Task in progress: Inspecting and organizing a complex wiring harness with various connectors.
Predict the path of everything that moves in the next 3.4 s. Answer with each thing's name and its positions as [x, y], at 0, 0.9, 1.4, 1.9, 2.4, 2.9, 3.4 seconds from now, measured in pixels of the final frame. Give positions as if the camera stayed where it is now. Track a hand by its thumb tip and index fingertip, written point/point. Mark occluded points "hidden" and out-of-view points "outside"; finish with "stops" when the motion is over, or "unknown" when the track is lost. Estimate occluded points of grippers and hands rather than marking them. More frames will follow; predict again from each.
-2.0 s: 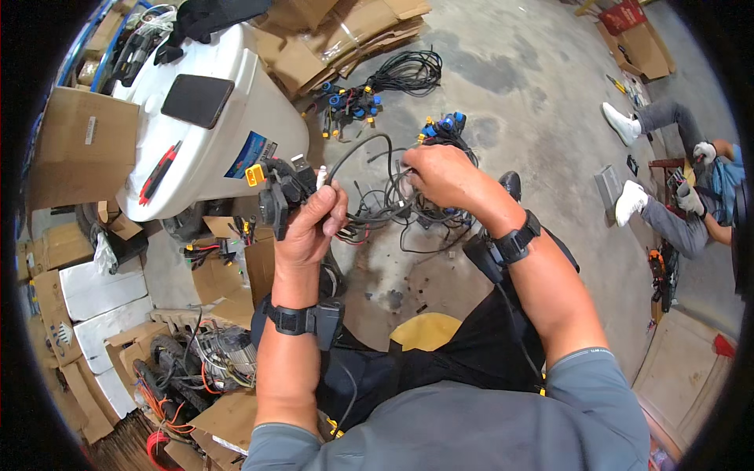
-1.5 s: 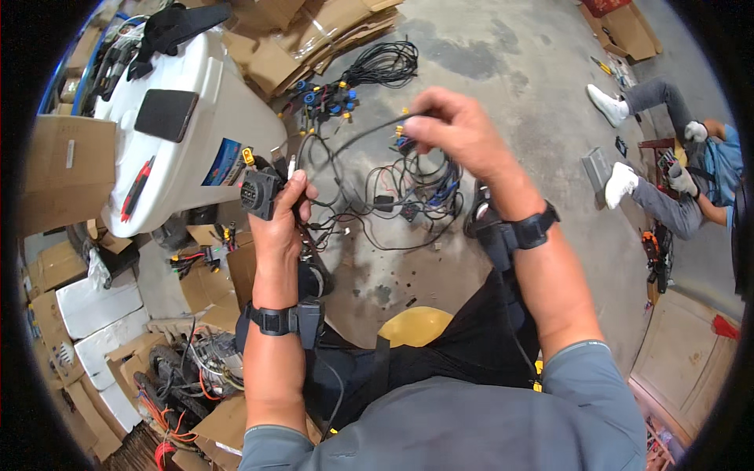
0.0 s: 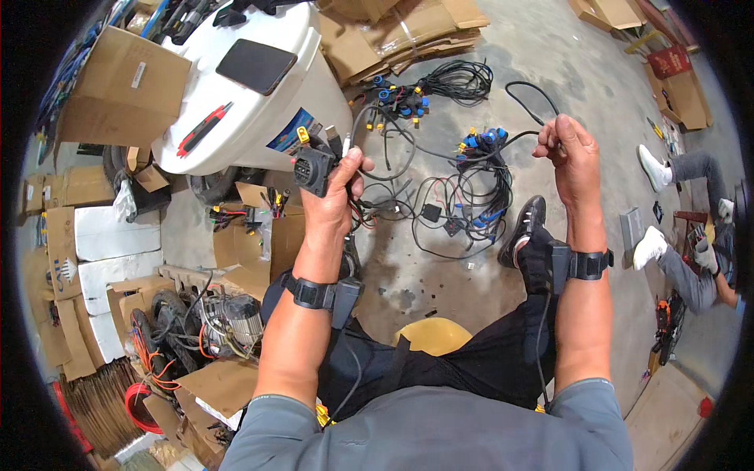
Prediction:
bundle of black cables with mixed connectors: [344, 179] [390, 190] [413, 184] [371, 193] [327, 295] [324, 310] [338, 304]
black multi-pin socket with wires: [311, 170] [364, 184] [387, 192] [340, 178] [266, 301] [239, 312] [274, 319]
left hand: [356, 151]/[355, 153] [419, 188]/[409, 185] [436, 203]/[419, 183] [388, 158]/[376, 185] [280, 263]/[307, 296] [248, 283]/[277, 305] [307, 295]/[315, 311]
right hand: [563, 117]/[551, 136] [441, 172]/[439, 173] [427, 183]/[430, 185] [439, 171]/[438, 161] [364, 321]/[363, 298] [404, 328]/[410, 316] [415, 319]/[422, 309]

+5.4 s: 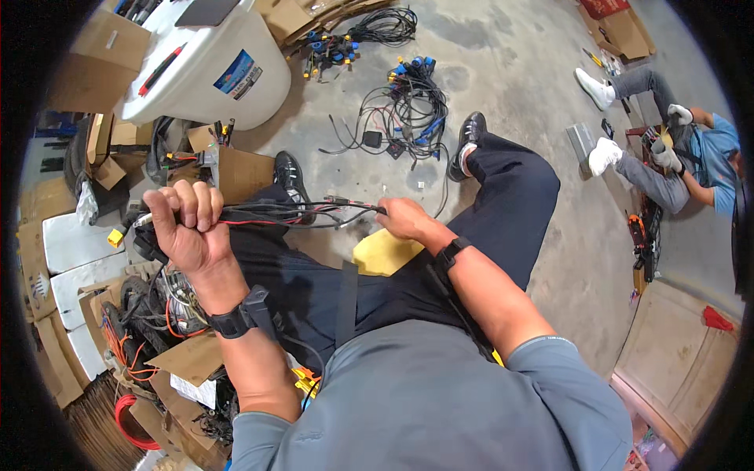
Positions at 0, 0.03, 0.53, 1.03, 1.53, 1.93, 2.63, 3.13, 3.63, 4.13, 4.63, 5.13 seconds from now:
bundle of black cables with mixed connectors: [242, 213] [242, 213] [269, 203] [300, 194] [294, 179] [304, 171] [306, 180] [306, 184] [305, 203] [306, 197] [306, 198] [311, 193]
black multi-pin socket with wires: [146, 239] [149, 238] [201, 199] [263, 181] [264, 197] [261, 180] [274, 166] [276, 158] [275, 175] [279, 172] [278, 169] [272, 179]
black cable with white plug: hidden hidden hidden [356, 141] [356, 141] [354, 160] [380, 190] [461, 120] [437, 185] [431, 153] [440, 150] [348, 169]
small black module with red and black leads: [372, 139] [372, 139] [372, 139] [372, 139] [372, 139] [372, 139] [402, 157] [429, 193] [421, 179] [415, 191] stops
left hand: [142, 196]/[175, 213] [145, 193]/[178, 210] [225, 160]/[242, 188] [299, 158]/[294, 173] [302, 181]/[291, 186] [298, 168]/[290, 184] [309, 148]/[295, 151] [306, 142]/[296, 142] [305, 160]/[292, 159] [311, 158]/[297, 159] [310, 156]/[297, 156] [314, 161]/[323, 169]
right hand: [378, 221]/[384, 215] [378, 221]/[385, 215] [382, 222]/[383, 199] [380, 208]/[381, 195] [359, 160]/[353, 149] [357, 168]/[356, 164] [396, 193]/[394, 192] [452, 104]/[442, 94] [444, 166]/[441, 160] [468, 134]/[462, 124] [492, 103]/[490, 88] [362, 189]/[357, 172]

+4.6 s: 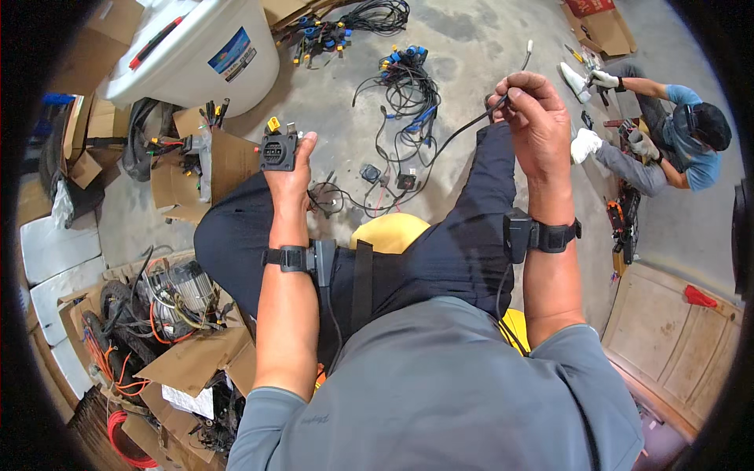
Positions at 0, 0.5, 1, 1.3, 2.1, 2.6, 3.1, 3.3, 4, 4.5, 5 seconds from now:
bundle of black cables with mixed connectors: [306, 183] [320, 175] [321, 167] [322, 172] [313, 179] [281, 185] [286, 193] [292, 183] [314, 151] [319, 148] [322, 170]
black multi-pin socket with wires: [277, 152] [276, 160] [292, 160] [294, 163] [266, 163] [213, 186] [227, 185] [244, 179] [267, 156] [272, 159] [287, 153]
black cable with white plug: [457, 132] [361, 149] [345, 171] [348, 172] [345, 185] [348, 179] [362, 191] [349, 175] hidden hidden hidden
small black module with red and black leads: [405, 181] [405, 181] [405, 181] [405, 181] [405, 181] [405, 181] [405, 181] [405, 181] [406, 174] [407, 168] [408, 157]
left hand: [312, 139]/[297, 139] [325, 141]/[331, 150] [330, 143]/[339, 149] [341, 156]/[340, 155] [291, 134]/[305, 159] [223, 146]/[249, 168] [245, 143]/[266, 173] [268, 141]/[278, 172] [299, 144]/[302, 162] [303, 137]/[307, 156] [325, 128]/[317, 146]
right hand: [513, 91]/[510, 77] [378, 168]/[373, 151] [360, 185]/[354, 169] [364, 183]/[356, 171] [359, 195]/[363, 191] [426, 188]/[428, 185] [446, 192]/[442, 192] [417, 207]/[413, 207] [388, 170]/[389, 165] [398, 138]/[402, 138] [458, 108]/[456, 110]

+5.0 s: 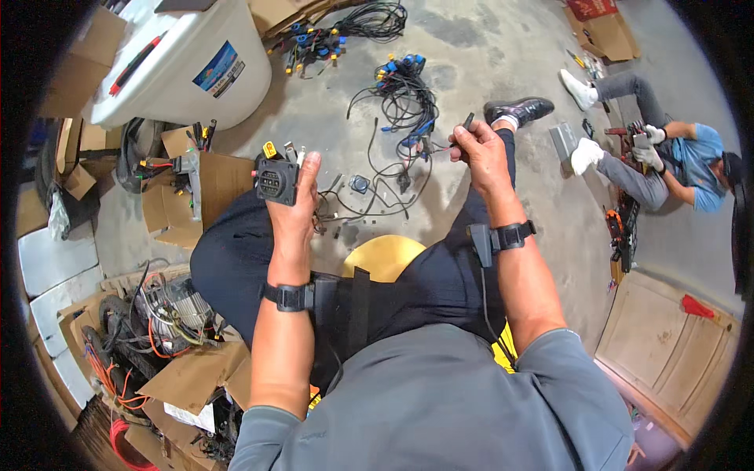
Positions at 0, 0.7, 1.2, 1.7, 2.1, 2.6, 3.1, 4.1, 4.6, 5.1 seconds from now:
bundle of black cables with mixed connectors: [313, 200] [315, 209] [313, 212] [318, 202] [317, 184] [313, 180] [331, 179] [302, 54] [340, 33] [339, 37]
black multi-pin socket with wires: [277, 183] [280, 181] [275, 184] [275, 193] [273, 198] [268, 198] [290, 175] [250, 37] [325, 51] [371, 47]
small black module with red and black leads: [404, 180] [393, 169] [411, 186] [416, 199] [418, 201] [421, 204] stops
thin black cable with black plug: [370, 151] [370, 151] [370, 151] [370, 151] [370, 151] [373, 150] [381, 143] [357, 63] hidden hidden
left hand: [315, 156]/[308, 175] [315, 162]/[308, 180] [312, 162]/[306, 174] [313, 168]/[308, 185] [308, 174]/[307, 186] [305, 178]/[305, 190] [336, 155]/[330, 172] [292, 15]/[308, 30] [350, 46]/[341, 45] [377, 59]/[367, 39]
right hand: [457, 129]/[456, 130] [507, 115]/[501, 112] [459, 147]/[455, 149] [419, 200]/[429, 204] [388, 192]/[396, 186] [371, 140]/[368, 144] [380, 146]/[371, 143] [381, 94]/[381, 87] [366, 43]/[356, 45] [389, 40]/[376, 40]

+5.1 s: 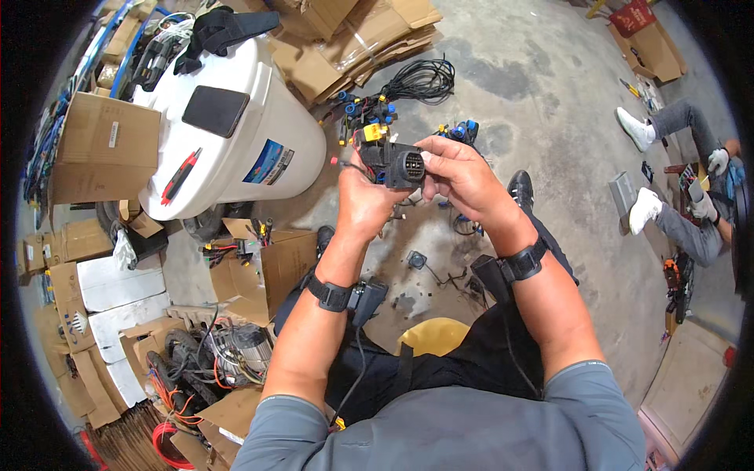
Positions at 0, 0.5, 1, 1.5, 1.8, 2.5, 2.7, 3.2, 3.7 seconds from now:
bundle of black cables with mixed connectors: [371, 155] [370, 164] [376, 170] [326, 184] [296, 185] [279, 194] [286, 193] [291, 194] [318, 194]
black multi-pin socket with wires: [405, 166] [406, 153] [421, 153] [449, 141] [464, 142] [478, 139] [471, 154] [449, 222] hidden
left hand: [412, 179]/[400, 154] [412, 170]/[404, 166] [403, 163]/[408, 164] [303, 135]/[315, 157] [253, 138]/[265, 165] [241, 140]/[253, 166] [253, 135]/[262, 159] [274, 134]/[274, 151] [289, 136]/[303, 167]
right hand: [422, 158]/[409, 157] [430, 142]/[408, 140] [425, 167]/[411, 142] [448, 156]/[441, 130] [457, 160]/[463, 119] [471, 159]/[471, 120] [469, 172]/[460, 135] [462, 239]/[443, 217] [406, 211]/[407, 173]

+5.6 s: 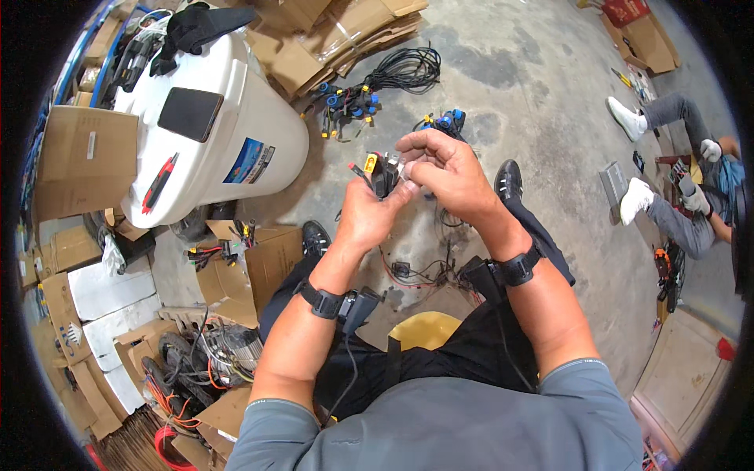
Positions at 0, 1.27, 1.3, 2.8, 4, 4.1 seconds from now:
bundle of black cables with mixed connectors: [384, 179] [387, 187] [386, 188] [362, 171] [411, 138] [414, 138]
left hand: [412, 187]/[409, 182] [413, 201]/[412, 184] [411, 201]/[411, 184] [326, 150]/[356, 128] [312, 146]/[311, 136] [312, 146]/[311, 137]
right hand: [404, 169]/[400, 151] [393, 196]/[385, 159] [392, 196]/[385, 159] [372, 183]/[370, 203] [418, 140]/[406, 163] [420, 139]/[407, 162]

